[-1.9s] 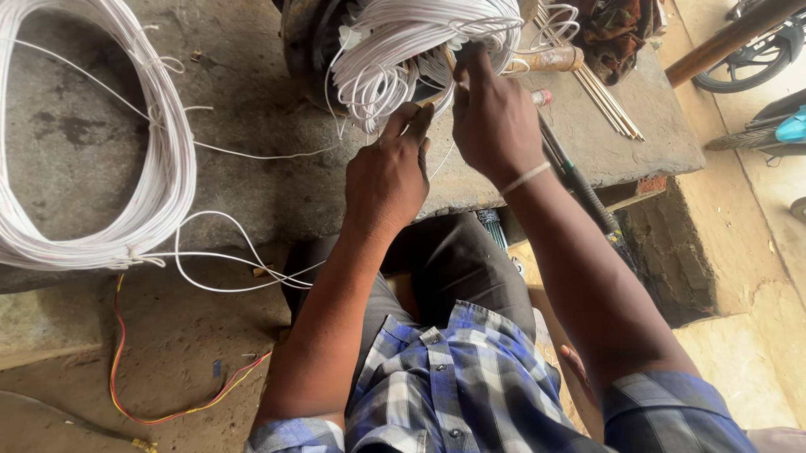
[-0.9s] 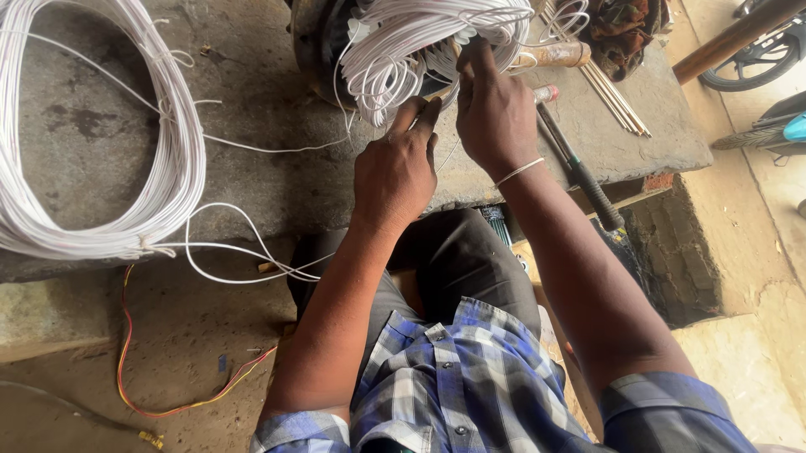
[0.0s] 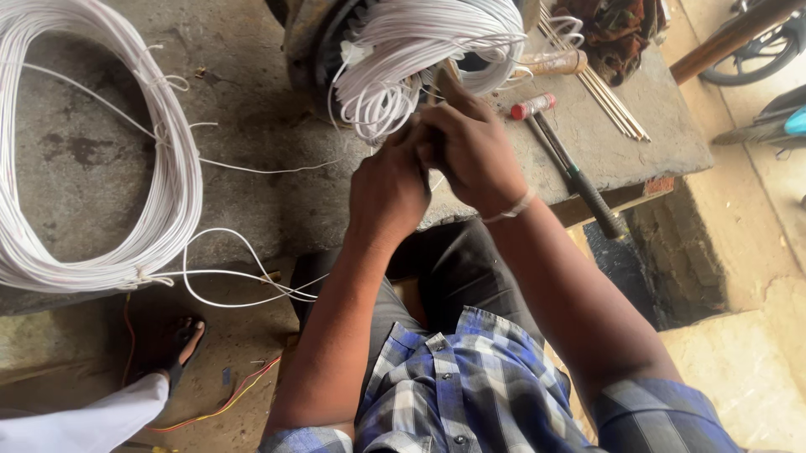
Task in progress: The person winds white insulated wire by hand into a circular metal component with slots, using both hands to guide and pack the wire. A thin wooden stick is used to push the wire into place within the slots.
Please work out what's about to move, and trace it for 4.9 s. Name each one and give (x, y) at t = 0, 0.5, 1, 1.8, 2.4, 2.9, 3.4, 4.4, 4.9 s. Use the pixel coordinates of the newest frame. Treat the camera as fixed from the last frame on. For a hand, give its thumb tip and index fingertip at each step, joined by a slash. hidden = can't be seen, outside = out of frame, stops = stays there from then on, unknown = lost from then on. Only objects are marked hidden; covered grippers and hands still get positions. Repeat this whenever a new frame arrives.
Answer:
long thin wooden stick: hidden hidden hidden hidden hidden hidden hidden (582, 60) outside
short wooden stick: hidden (484, 159) (474, 144) (459, 120) hidden hidden hidden hidden (730, 62)
left hand: (422, 150)/(424, 125) (437, 160)/(430, 128) (452, 119)/(439, 91) (446, 118)/(441, 89) (427, 131)/(430, 91) (463, 146)/(465, 131) unknown
right hand: (431, 107)/(437, 69) (483, 173)/(473, 132) (483, 188)/(477, 140) (461, 133)/(455, 94) (450, 88)/(446, 66) (456, 116)/(457, 70) (608, 158)/(604, 156) (619, 107)/(617, 108) (700, 71)/(694, 66)

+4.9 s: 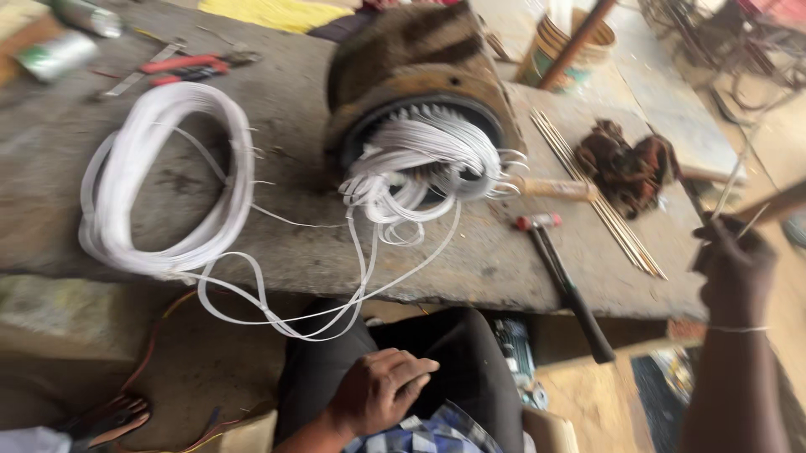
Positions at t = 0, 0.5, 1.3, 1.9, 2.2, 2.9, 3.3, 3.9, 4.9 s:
long thin wooden stick: (740, 164) (632, 220) (400, 339) (415, 346) (410, 351) (447, 351) (461, 343) (462, 367) (478, 404)
short wooden stick: (753, 220) (640, 241) (414, 284) (396, 288) (381, 293) (406, 266) (437, 249) (415, 265) (423, 322)
left hand: (427, 378)/(432, 365) (363, 367)/(368, 352) (389, 306)/(384, 275) (412, 317)/(407, 265) (381, 296)/(387, 282) (408, 275)/(399, 247) (419, 253)/(416, 232) (352, 209)/(366, 180) (341, 211)/(361, 186)
right hand: (721, 223)/(717, 218) (577, 269)/(556, 228) (432, 308)/(427, 295) (407, 304)/(400, 298) (395, 312)/(387, 304) (419, 324)/(421, 275) (442, 283)/(448, 247) (428, 298)/(419, 266) (437, 345)/(424, 316)

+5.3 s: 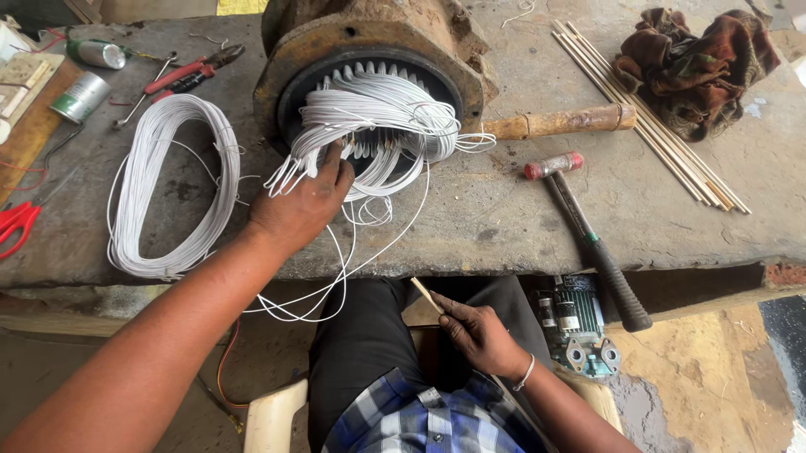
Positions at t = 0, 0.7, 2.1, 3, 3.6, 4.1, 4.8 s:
long thin wooden stick: (491, 375) (490, 372) (486, 376) (489, 381) (490, 383) (490, 382) (486, 316)
left hand: (327, 189)/(342, 161) (331, 188)/(342, 156) (320, 195)/(340, 161) (329, 189)/(343, 156) (331, 180)/(342, 158) (335, 180)/(338, 164) (351, 172)/(340, 142)
right hand: (442, 321)/(430, 288) (443, 320)/(432, 289) (438, 328)/(426, 300) (439, 330)/(427, 299) (440, 330)/(426, 297) (440, 328)/(426, 295) (366, 175)/(351, 147)

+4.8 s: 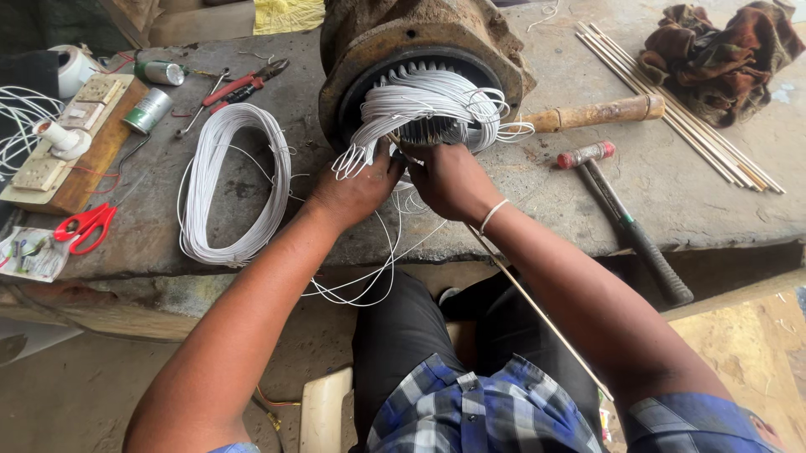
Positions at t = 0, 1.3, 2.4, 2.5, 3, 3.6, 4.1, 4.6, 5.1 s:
long thin wooden stick: (529, 297) (461, 307) (413, 281) (414, 274) (417, 261) (407, 250) (405, 239) hidden hidden
left hand: (395, 168)/(384, 141) (373, 217)/(367, 208) (413, 295)/(434, 304) (416, 285)/(434, 302) (418, 269)/(437, 259) (406, 254)/(423, 256) (403, 243)/(421, 239) (430, 309)/(430, 298) (439, 324)/(436, 302)
right hand: (412, 169)/(397, 144) (396, 166)/(390, 143) (385, 171)/(388, 152) (385, 171)/(387, 153) (384, 165)/(381, 152) (384, 157)/(380, 140) (379, 143)/(380, 129) (391, 154)/(397, 157) (420, 139)/(427, 143)

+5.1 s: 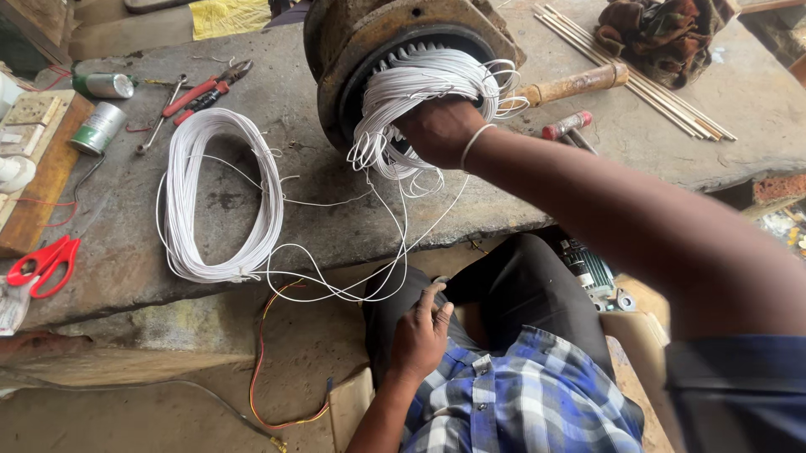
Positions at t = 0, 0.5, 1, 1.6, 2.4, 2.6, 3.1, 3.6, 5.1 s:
long thin wooden stick: hidden hidden (706, 184) (694, 178) (699, 149) stops
left hand: (450, 306)/(443, 286) (450, 313)/(448, 302) (454, 325)/(450, 314) (461, 333)/(457, 325) (428, 174)/(428, 156) (428, 191)/(424, 181) (402, 194)/(396, 189) (409, 206)/(396, 189) (418, 165)/(409, 156)
right hand: (408, 126)/(412, 130) (413, 141)/(399, 126) (616, 143)/(626, 147) (643, 131)/(637, 122) (450, 189)/(441, 155) (442, 188)/(437, 162) (426, 200)/(431, 184) (434, 194)/(418, 181) (448, 160)/(440, 157)

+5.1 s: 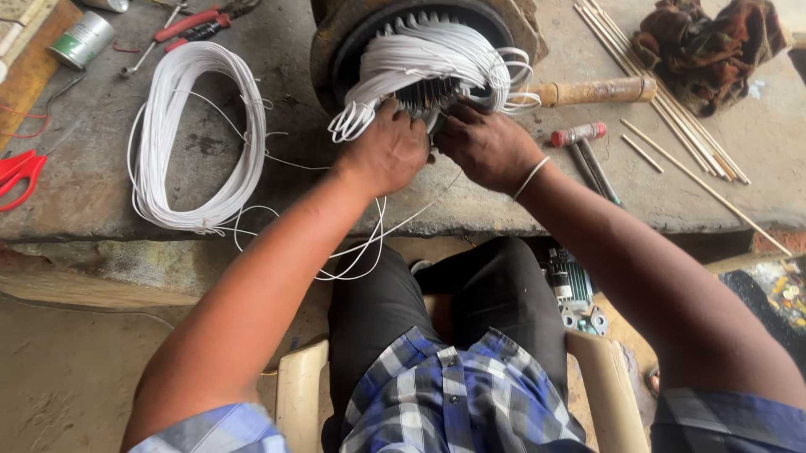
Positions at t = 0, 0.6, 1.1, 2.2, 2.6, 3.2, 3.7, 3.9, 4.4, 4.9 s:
white wire winding bundle: (431, 73) (425, 72) (419, 60) (424, 66) (424, 75) (423, 75) (428, 70) (423, 70) (428, 68) (425, 75)
left hand: (415, 147)/(409, 135) (427, 147)/(420, 152) (428, 140)/(420, 141) (411, 150)/(400, 131) (404, 150)/(393, 136) (400, 156)/(396, 115) (420, 160)/(415, 123) (413, 150)/(403, 137) (408, 147)/(400, 151) (411, 146)/(407, 136)
right hand: (446, 148)/(439, 143) (441, 149)/(445, 137) (445, 148)/(439, 128) (441, 150)/(440, 132) (439, 148)/(436, 132) (442, 148)/(435, 133) (442, 148)/(435, 117) (445, 152)/(445, 135) (442, 144)/(453, 147) (438, 154)/(438, 140)

